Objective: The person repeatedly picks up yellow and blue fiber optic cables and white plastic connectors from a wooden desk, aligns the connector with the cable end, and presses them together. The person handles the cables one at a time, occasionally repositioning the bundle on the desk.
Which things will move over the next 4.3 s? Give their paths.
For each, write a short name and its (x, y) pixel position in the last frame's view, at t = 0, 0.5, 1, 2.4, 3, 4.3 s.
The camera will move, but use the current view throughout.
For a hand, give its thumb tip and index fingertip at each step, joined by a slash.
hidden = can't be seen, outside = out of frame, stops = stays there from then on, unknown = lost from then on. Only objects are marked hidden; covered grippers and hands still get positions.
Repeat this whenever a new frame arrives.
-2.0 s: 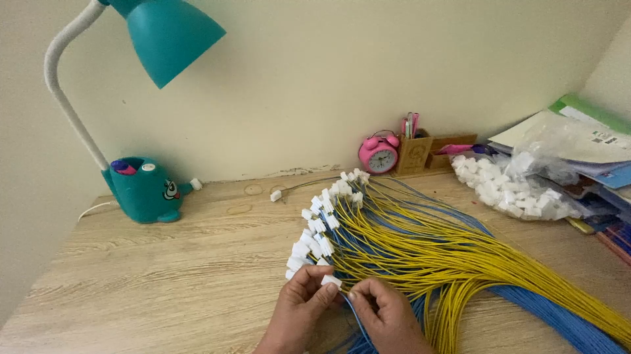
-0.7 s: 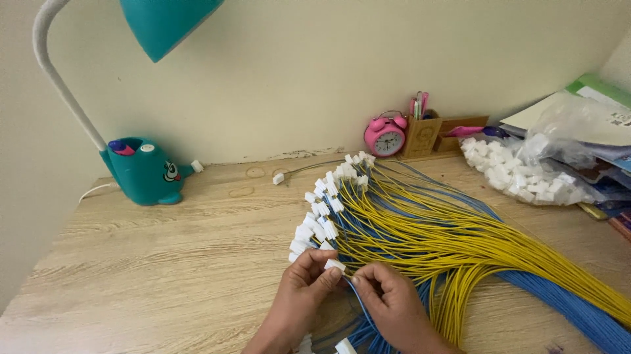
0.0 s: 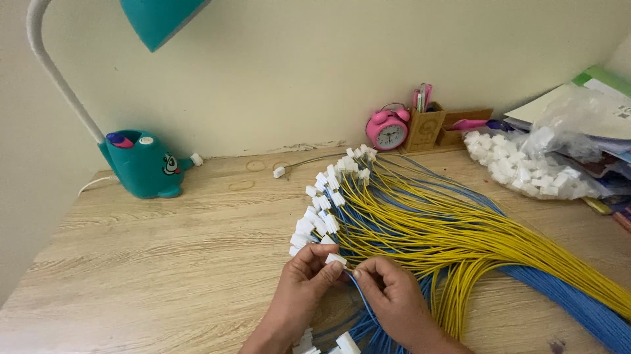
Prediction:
white connector with blue cable: (336, 261) (336, 261) (337, 261) (338, 262) (321, 245) (314, 241)
left hand: (340, 265)/(338, 252) (339, 266)/(338, 253) (340, 265)/(338, 252) (341, 267)/(339, 253) (323, 246)/(323, 236) (324, 268)/(333, 260)
right hand: (357, 272)/(357, 280) (356, 272)/(357, 279) (357, 272)/(358, 281) (355, 272)/(354, 278) (345, 291)/(340, 283) (345, 284)/(335, 277)

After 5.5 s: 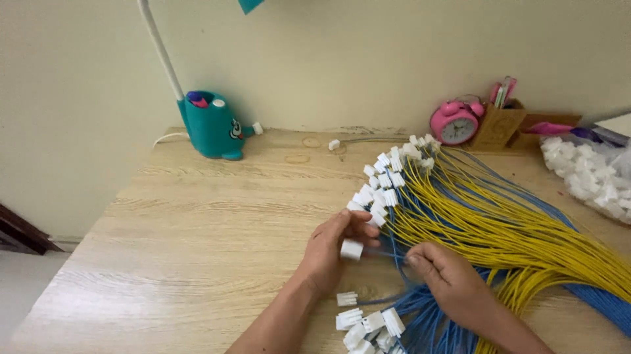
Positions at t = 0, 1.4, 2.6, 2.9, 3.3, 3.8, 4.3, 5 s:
white connector with blue cable: (352, 250) (369, 225) stops
thick bundle of yellow cables: (515, 295) (515, 295) (515, 295) (498, 327) (500, 324) (503, 324) (523, 329) outside
left hand: (346, 213)/(369, 219) (363, 220)/(368, 219) (366, 223)/(373, 218) stops
right hand: (412, 257)/(406, 266) (421, 249)/(418, 261) outside outside/(474, 345) outside (530, 327)/(495, 304) (512, 308)/(514, 316) (582, 345)/outside

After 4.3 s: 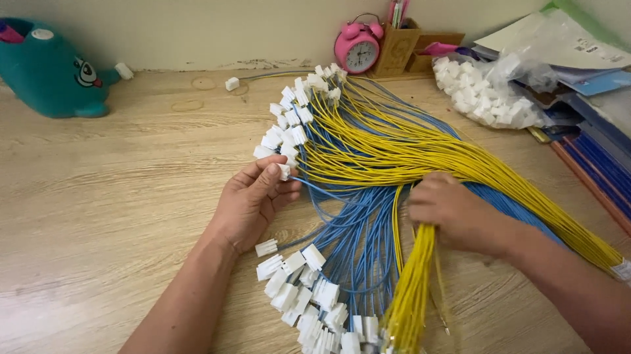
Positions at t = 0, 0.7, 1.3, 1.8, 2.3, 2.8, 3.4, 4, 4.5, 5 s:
thick bundle of yellow cables: (425, 236) (451, 252) (445, 198) stops
small bunch of yellow cables: hidden (400, 265) (400, 265) (409, 265) (416, 277) (426, 298) (415, 299) (413, 279) (356, 145) (334, 165)
right hand: (417, 218)/(419, 225) (467, 234)/(440, 252) (406, 219)/(396, 214) (402, 215)/(411, 213) (408, 257)/(412, 248) (411, 280)/(425, 277) (408, 274)/(422, 273) (428, 273)/(425, 264) (338, 150)/(343, 157) (319, 172)/(320, 179)

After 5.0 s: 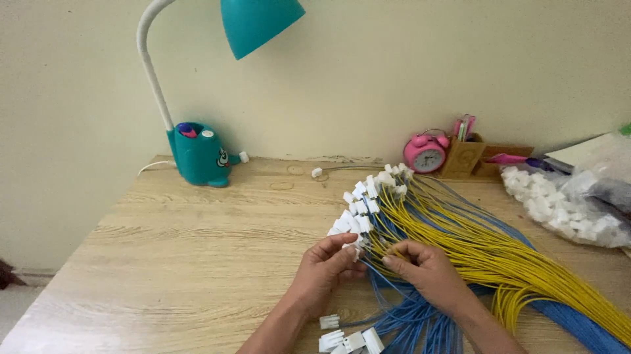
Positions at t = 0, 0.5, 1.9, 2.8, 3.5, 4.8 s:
left hand: (354, 250)/(356, 239) (360, 253)/(360, 253) (352, 247)/(356, 245) stops
right hand: (385, 258)/(384, 264) (388, 257)/(388, 262) (390, 262)/(405, 275) stops

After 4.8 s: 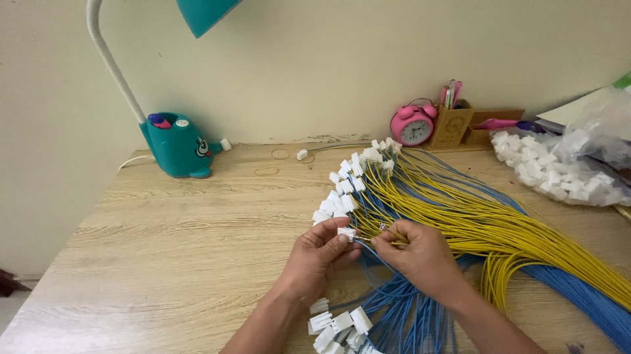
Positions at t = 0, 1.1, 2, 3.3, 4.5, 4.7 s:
small bunch of yellow cables: (395, 236) (389, 237) (390, 237) (387, 246) (400, 232) (406, 226)
left hand: (347, 239)/(346, 223) (350, 240)/(350, 230) (354, 240)/(357, 229) (367, 241)/(367, 238) (358, 234)/(361, 239) (370, 249)/(354, 239)
right hand: (376, 240)/(388, 253) (373, 241)/(385, 252) (371, 241)/(383, 253) (375, 253)/(384, 254) (385, 245)/(385, 243) (388, 232)/(387, 233)

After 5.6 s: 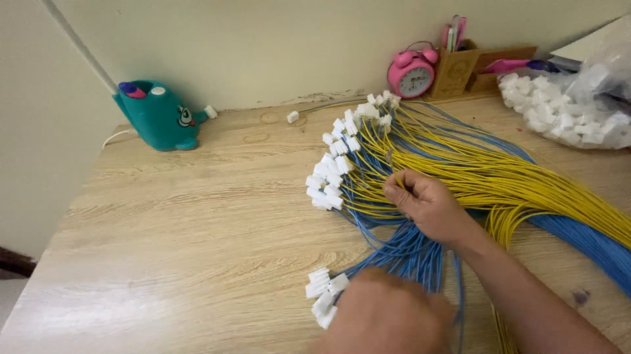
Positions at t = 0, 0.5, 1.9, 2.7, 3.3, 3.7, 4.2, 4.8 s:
white connector with blue cable: hidden (369, 289) (335, 255) (342, 199) stops
small bunch of yellow cables: (397, 180) (392, 176) (391, 187) (389, 187) (389, 191) (390, 195) stops
left hand: (423, 327)/(419, 327) (372, 300)/(372, 289) (343, 264)/(346, 242) (333, 181)/(347, 194) (333, 180)/(349, 195) (333, 180)/(350, 194) (337, 183)/(348, 194) (334, 181)/(348, 189)
right hand: (387, 188)/(387, 197) (386, 187)/(384, 196) (383, 192)/(380, 198) (382, 196)/(383, 207) (381, 199)/(391, 211) (379, 201)/(395, 210) (377, 203)/(397, 212) (373, 201)/(387, 213)

